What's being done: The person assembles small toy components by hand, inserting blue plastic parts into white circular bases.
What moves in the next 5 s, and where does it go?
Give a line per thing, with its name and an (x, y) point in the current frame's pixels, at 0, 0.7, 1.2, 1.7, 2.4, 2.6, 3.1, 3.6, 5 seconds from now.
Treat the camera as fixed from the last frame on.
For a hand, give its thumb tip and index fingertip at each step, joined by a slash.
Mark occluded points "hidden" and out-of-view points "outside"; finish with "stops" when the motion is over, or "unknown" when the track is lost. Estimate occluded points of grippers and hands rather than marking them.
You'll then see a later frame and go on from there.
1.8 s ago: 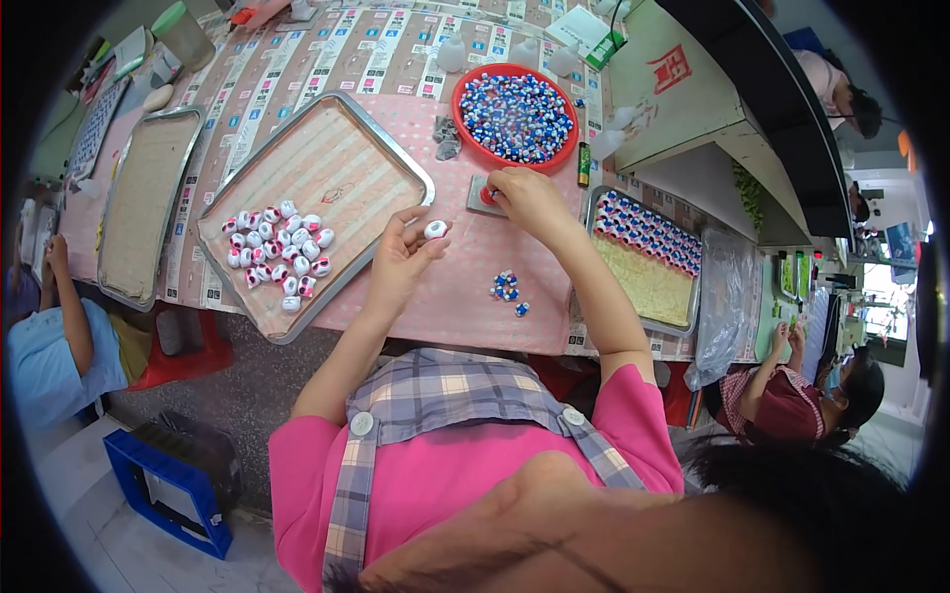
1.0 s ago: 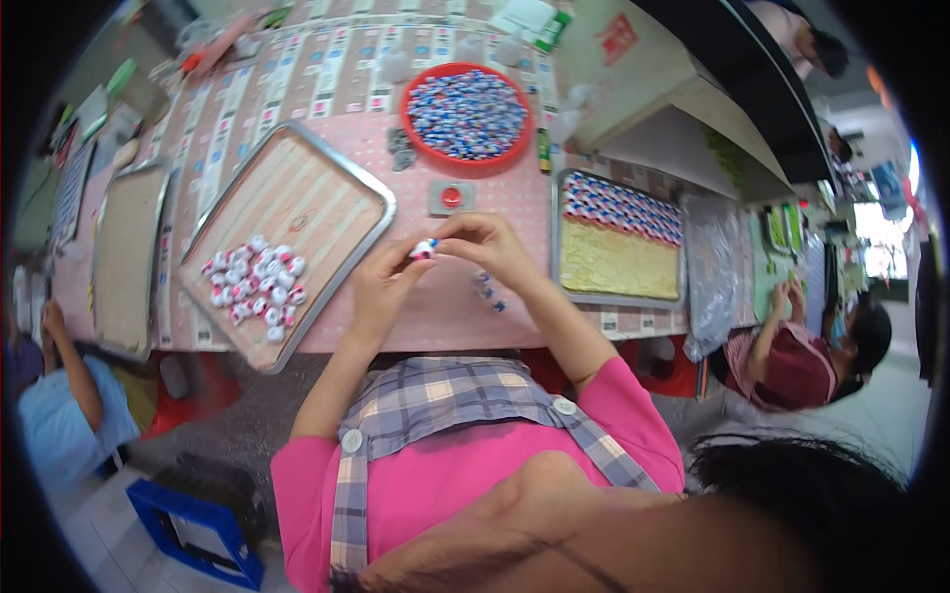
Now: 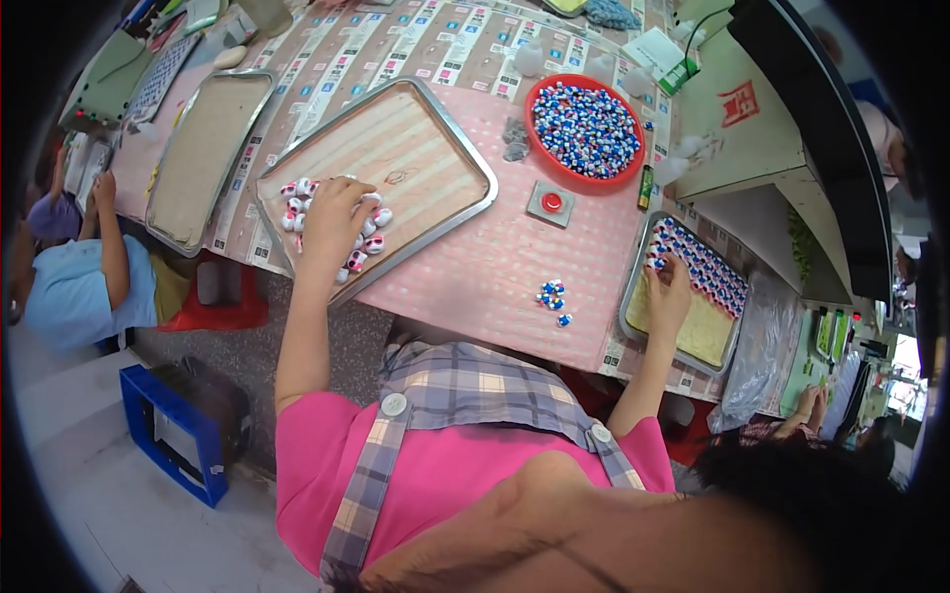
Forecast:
white and pink round toy base: hidden (472, 235) (499, 241) (501, 250) (493, 231) (497, 226) (507, 239) (532, 255) hidden
small blue toy part: hidden (545, 285) (544, 249) (525, 250) (551, 199) (552, 198) (519, 236) (543, 248) hidden
small blue toy part: (555, 285) (555, 285) (555, 285) (555, 285) (555, 285) (555, 285) (555, 285) hidden (566, 263)
left hand: (366, 202)/(365, 190) (457, 224)/(475, 216) (488, 232)/(504, 226) (511, 260)/(509, 250) (495, 238)/(497, 217) (498, 236)/(499, 215) (511, 251)/(511, 228) (529, 265)/(536, 234) (402, 206)/(409, 192)
right hand: (650, 268)/(666, 256) (551, 290)/(548, 276) (544, 261)/(542, 247) (531, 255)/(527, 242) (555, 202)/(554, 197) (557, 203)/(556, 196) (524, 242)/(520, 233) (550, 255)/(552, 233) (563, 270)/(562, 256)

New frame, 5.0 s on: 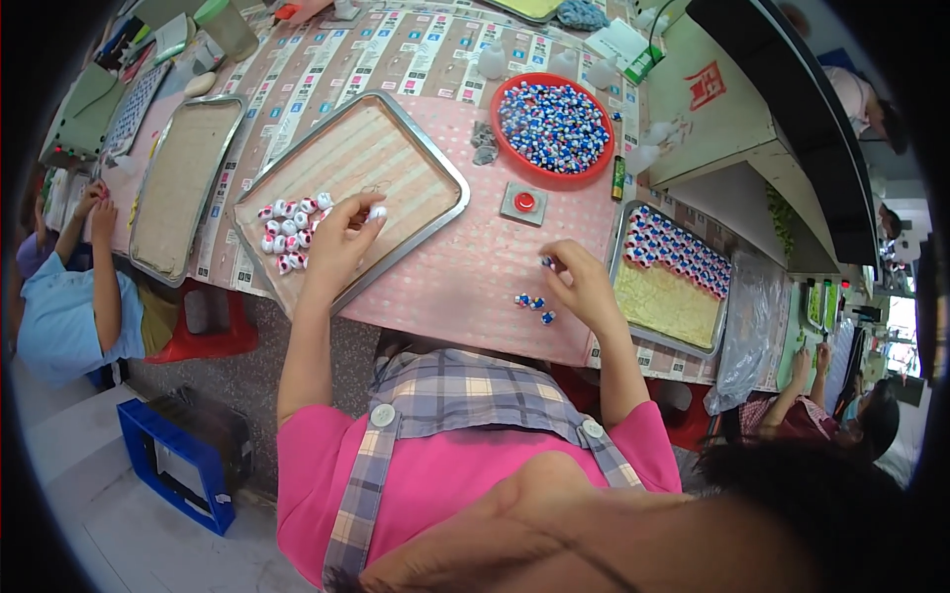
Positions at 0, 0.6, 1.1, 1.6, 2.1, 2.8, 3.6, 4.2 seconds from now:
white and pink round toy base: (377, 215) (487, 254) (485, 244) (472, 231) (483, 238) (499, 255) (667, 271) hidden
small blue toy part: (548, 262) (507, 252) (542, 204) (528, 199) (503, 236) (516, 252) (672, 266) hidden
left hand: (381, 220)/(386, 205) (499, 261)/(499, 250) (473, 247)/(490, 234) (466, 236)/(473, 219) (485, 249)/(487, 227) (500, 270)/(499, 247) (299, 207)/(300, 198) (325, 189)/(318, 180)
right hand: (546, 270)/(543, 256) (514, 249)/(511, 245) (545, 212)/(545, 200) (534, 204)/(532, 199) (508, 241)/(503, 230) (519, 258)/(510, 248) (657, 272)/(672, 259) (546, 298)/(545, 281)

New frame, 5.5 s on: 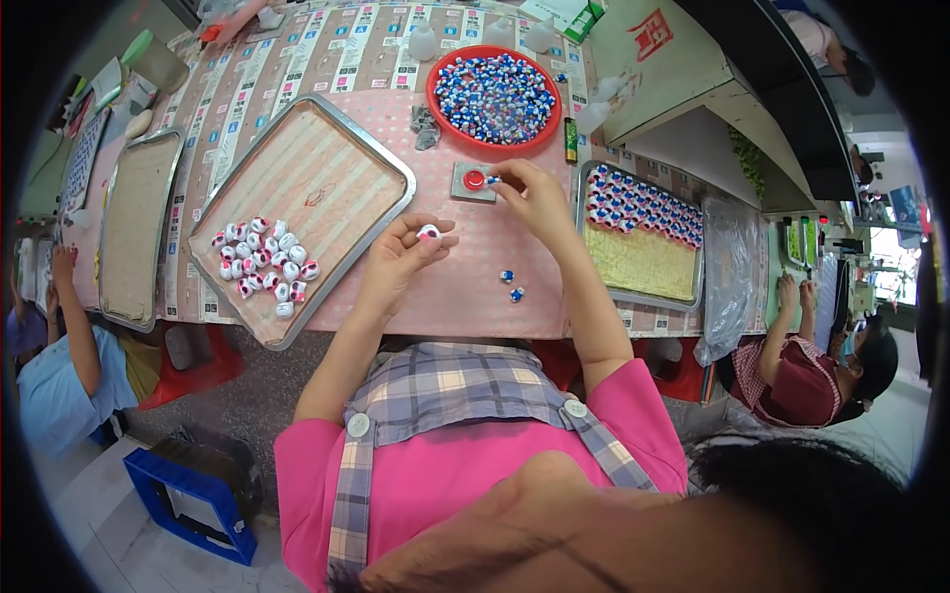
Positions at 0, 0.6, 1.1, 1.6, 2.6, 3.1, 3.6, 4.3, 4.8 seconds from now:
white and pink round toy base: (429, 234) (426, 224) (444, 236) (526, 219) hidden hidden hidden hidden hidden
small blue toy part: (491, 179) (472, 190) (458, 233) (542, 218) hidden hidden hidden hidden hidden
white and pink round toy base: hidden hidden hidden hidden (325, 251) (437, 259) (434, 235) (428, 236) (453, 248)
small blue toy part: (506, 276) (506, 276) (506, 276) (506, 275) (505, 274) (460, 256) (486, 179) (454, 225) (465, 242)
left hand: (435, 236)/(437, 219) (426, 234)/(425, 211) (449, 249)/(446, 230) (426, 246)/(413, 216) (325, 260)/(324, 240) (443, 265)/(445, 254) (434, 246)/(435, 222) (442, 249)/(428, 224) (463, 262)/(451, 241)
right hand: (496, 188)/(493, 177) (479, 198)/(475, 187) (463, 239)/(457, 230) (537, 229)/(542, 209) (506, 280)/(511, 265) (463, 262)/(462, 248) (491, 182)/(490, 172) (461, 229)/(454, 218) (469, 246)/(460, 241)

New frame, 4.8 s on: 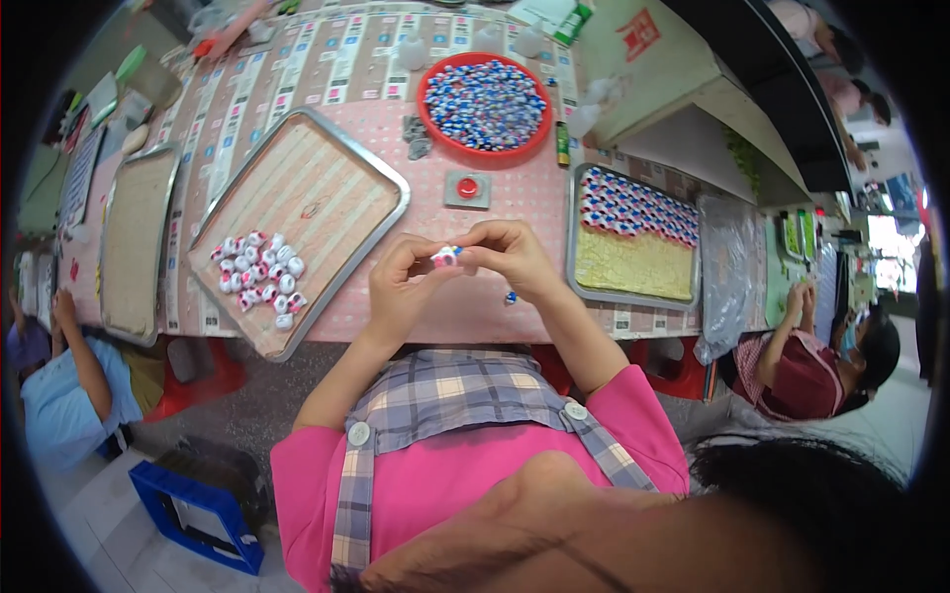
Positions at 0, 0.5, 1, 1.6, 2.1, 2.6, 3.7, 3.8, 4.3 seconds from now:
white and pink round toy base: (445, 256) (560, 217) (652, 243) hidden hidden hidden hidden hidden hidden
small blue toy part: (457, 251) (578, 217) (657, 236) hidden hidden hidden hidden hidden hidden
white and pink round toy base: hidden hidden hidden (321, 254) (441, 266) (424, 251) (440, 245) (444, 250) (536, 221)
small blue toy part: (511, 298) (511, 298) (511, 298) (509, 292) (467, 251) (472, 195) (451, 240) (458, 242) (572, 222)
left hand: (456, 270)/(443, 250) (396, 254)/(382, 229) (304, 286)/(294, 270) (330, 262)/(327, 246) (457, 268)/(454, 262) (436, 258)/(436, 247) (449, 258)/(439, 230) (452, 262)/(442, 234) (475, 266)/(471, 220)
right hand: (461, 254)/(453, 250) (562, 228)/(570, 213) (643, 239)/(657, 226) (517, 299)/(510, 279) (481, 250)/(469, 241) (481, 201)/(478, 192) (456, 246)/(450, 236) (460, 247)/(455, 243) (546, 234)/(551, 219)

